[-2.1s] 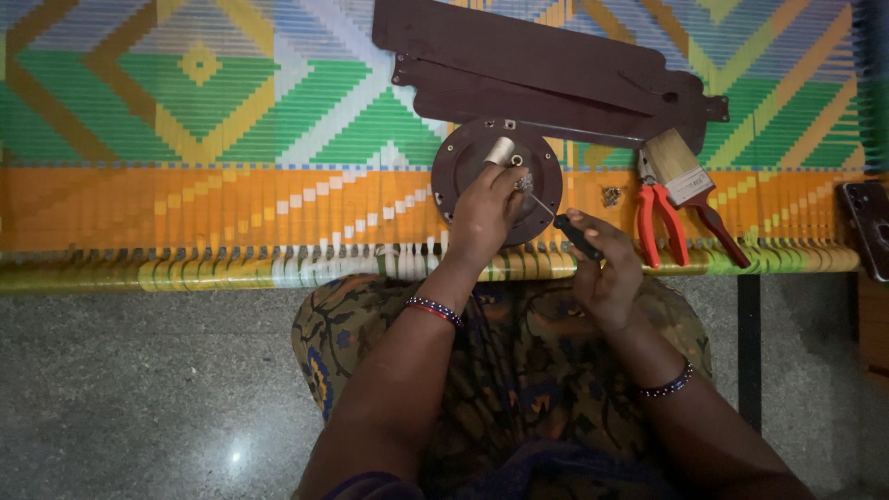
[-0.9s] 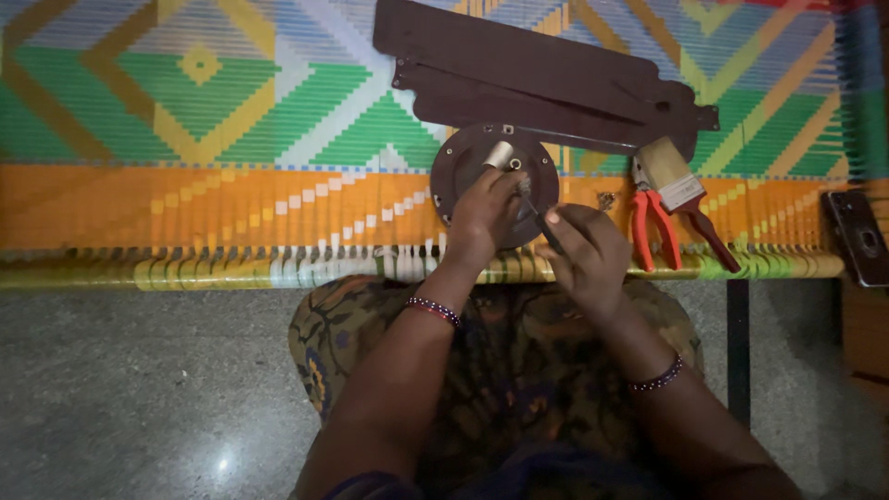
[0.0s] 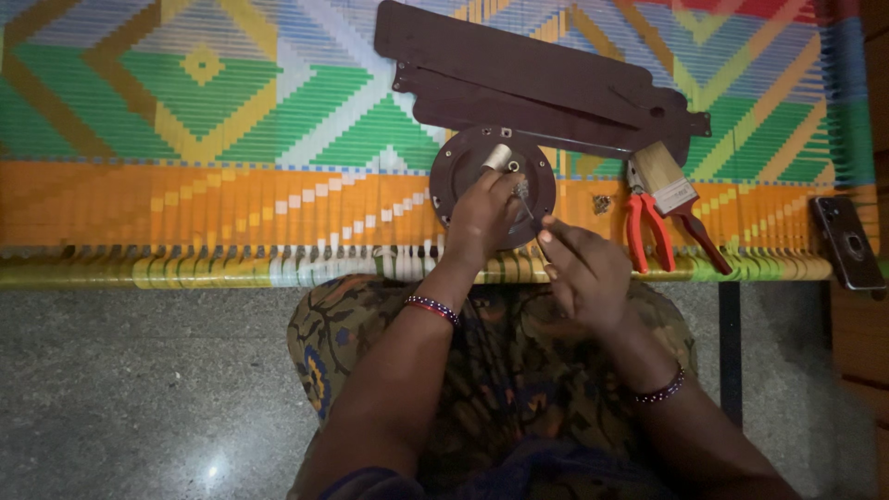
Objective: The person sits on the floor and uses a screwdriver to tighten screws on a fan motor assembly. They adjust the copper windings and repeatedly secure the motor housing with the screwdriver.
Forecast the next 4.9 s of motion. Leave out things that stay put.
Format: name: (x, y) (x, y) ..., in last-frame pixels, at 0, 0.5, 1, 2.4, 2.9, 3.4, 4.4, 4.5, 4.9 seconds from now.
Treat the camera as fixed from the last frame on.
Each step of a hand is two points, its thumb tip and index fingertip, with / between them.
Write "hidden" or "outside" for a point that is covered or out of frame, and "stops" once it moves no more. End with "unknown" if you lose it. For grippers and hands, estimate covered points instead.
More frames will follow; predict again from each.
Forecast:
black-handled screwdriver: (538, 226) (547, 228) (545, 231) (548, 228) (549, 226) (553, 229) stops
right hand: (548, 256)/(544, 233) (549, 253)/(567, 248) (539, 260)/(560, 254) (548, 250)/(560, 242) (560, 243)/(561, 229) (554, 247)/(575, 232) (566, 246)/(581, 236) stops

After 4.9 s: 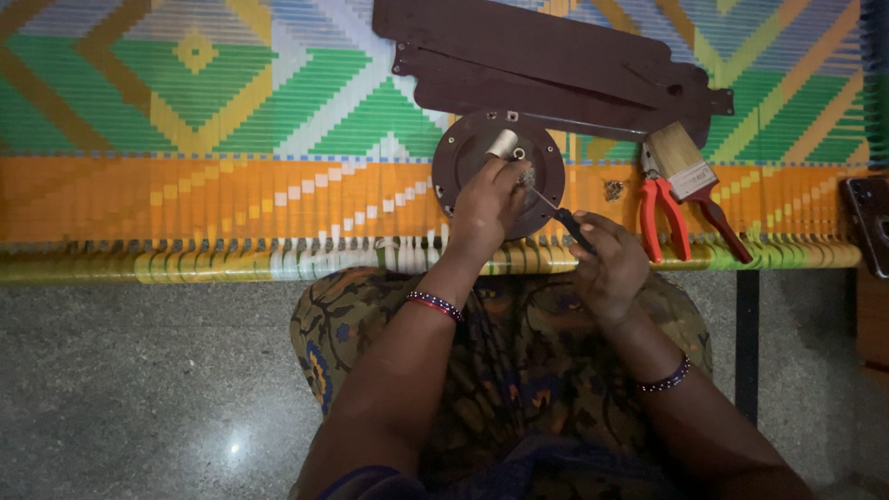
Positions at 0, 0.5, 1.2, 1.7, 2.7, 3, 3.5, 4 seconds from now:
right hand: (571, 233)/(589, 225) (573, 235)/(587, 226) (539, 244)/(561, 227) (564, 253)/(563, 225) (566, 252)/(570, 247) (548, 253)/(575, 249) (538, 255)/(574, 257) (548, 251)/(577, 244)

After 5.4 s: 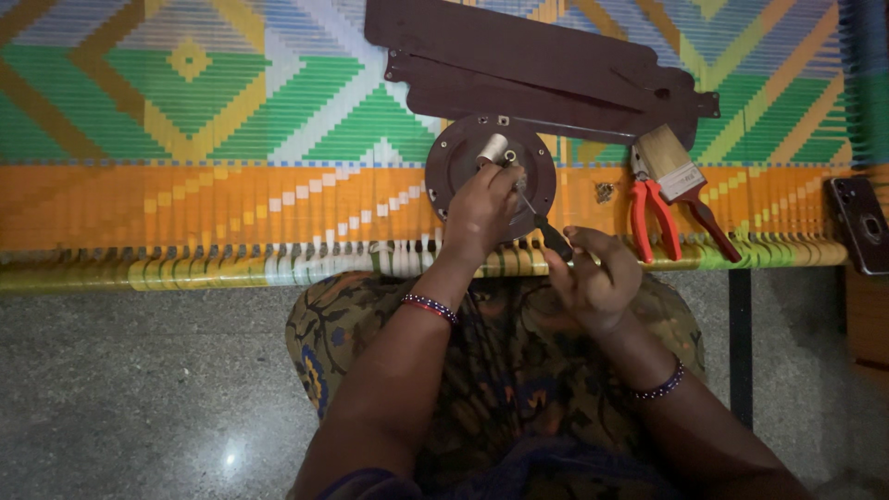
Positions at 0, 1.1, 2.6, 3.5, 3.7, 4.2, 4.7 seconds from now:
right hand: (544, 250)/(575, 249) (575, 241)/(584, 242) (538, 252)/(572, 243) (539, 246)/(559, 235) (545, 243)/(563, 235) (544, 243)/(572, 241) (536, 249)/(575, 244)

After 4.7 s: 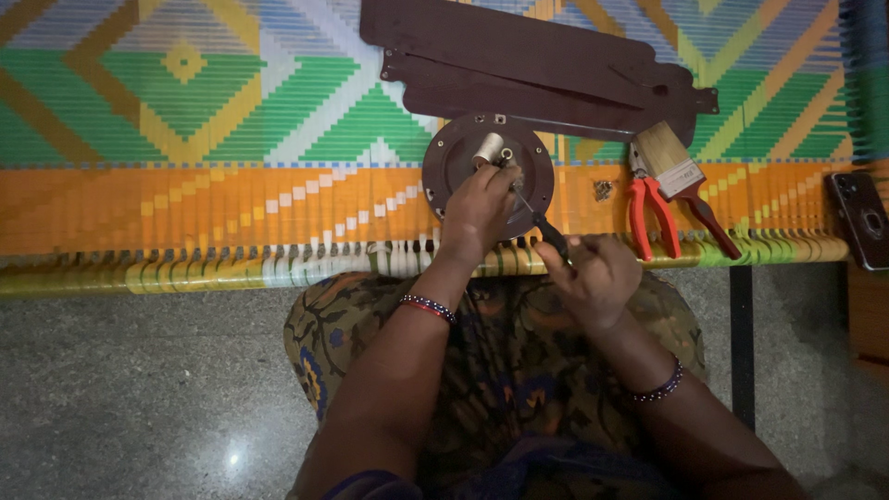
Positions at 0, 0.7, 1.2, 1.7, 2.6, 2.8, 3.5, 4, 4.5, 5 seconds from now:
black-handled screwdriver: (542, 224) (580, 193) (606, 214) (595, 264) (614, 253) (614, 222) (574, 184) (563, 181) stops
round brown fan motor with capacitor: (488, 176) (492, 175) (514, 187) (520, 208) (515, 191) (504, 188) stops
left hand: (512, 195)/(515, 172) (514, 201)/(522, 168) (512, 210)/(503, 165) (502, 249)/(499, 233) (496, 207)/(502, 202) (498, 200)/(501, 197) (513, 194)/(517, 195) (518, 193)/(517, 201) (517, 192)/(518, 198) (528, 202)/(516, 205)
right hand: (534, 249)/(573, 244) (644, 181)/(638, 185) (659, 188)/(648, 190) (625, 230)/(607, 232) (618, 275)/(605, 260) (598, 264)/(602, 224) (553, 205)/(559, 169) (542, 195)/(541, 174) stops

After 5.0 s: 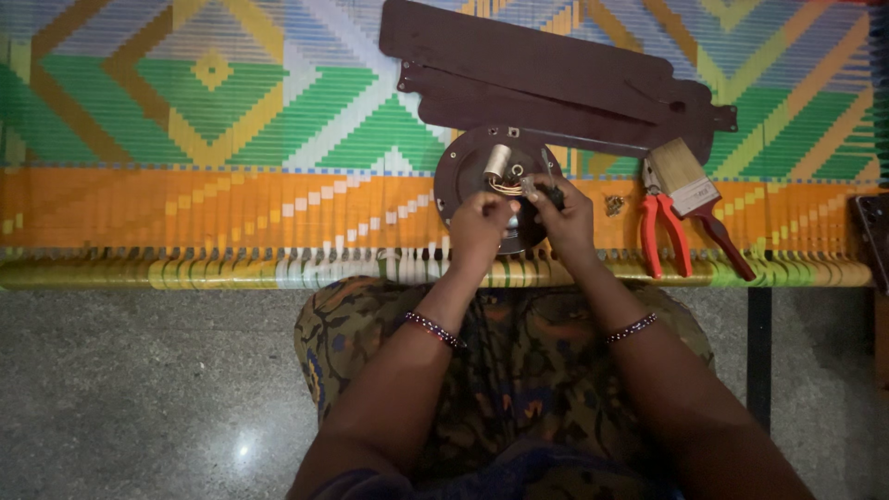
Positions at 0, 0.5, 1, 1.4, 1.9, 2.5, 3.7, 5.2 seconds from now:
left hand: (516, 202)/(506, 205) (518, 207)/(509, 179) (510, 204)/(503, 186) (469, 191)/(467, 150) (482, 203)/(492, 144) (491, 214)/(488, 158) (521, 222)/(496, 172) (527, 212)/(504, 156)

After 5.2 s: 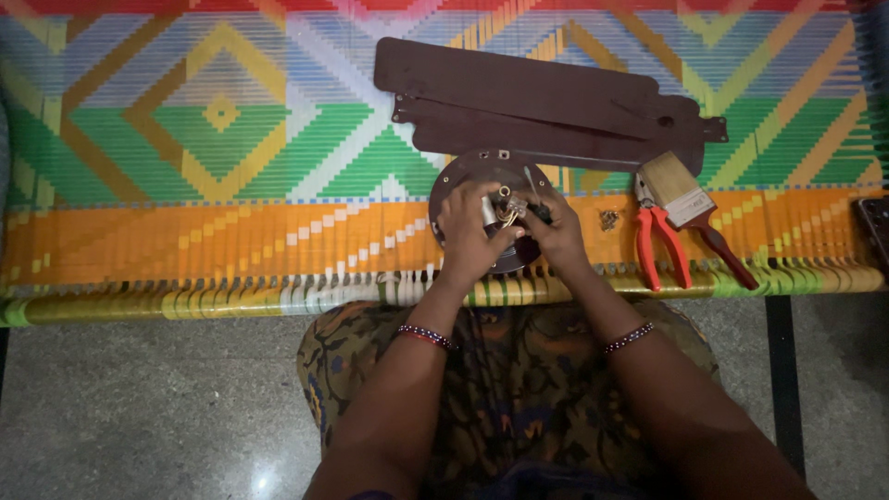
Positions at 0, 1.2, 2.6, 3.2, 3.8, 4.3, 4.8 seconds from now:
black-handled screwdriver: (538, 203) (537, 197) (599, 204) (568, 222) (589, 206) (588, 244) (571, 224)
left hand: (524, 232)/(497, 180) (522, 235)/(517, 183) (525, 221)/(519, 182) (528, 219)/(524, 182) stops
right hand: (520, 211)/(516, 198) (520, 211)/(515, 204) (593, 243)/(591, 207) (568, 247)/(566, 224) (606, 223)/(611, 194) (603, 262)/(626, 252) (591, 237)/(607, 224)

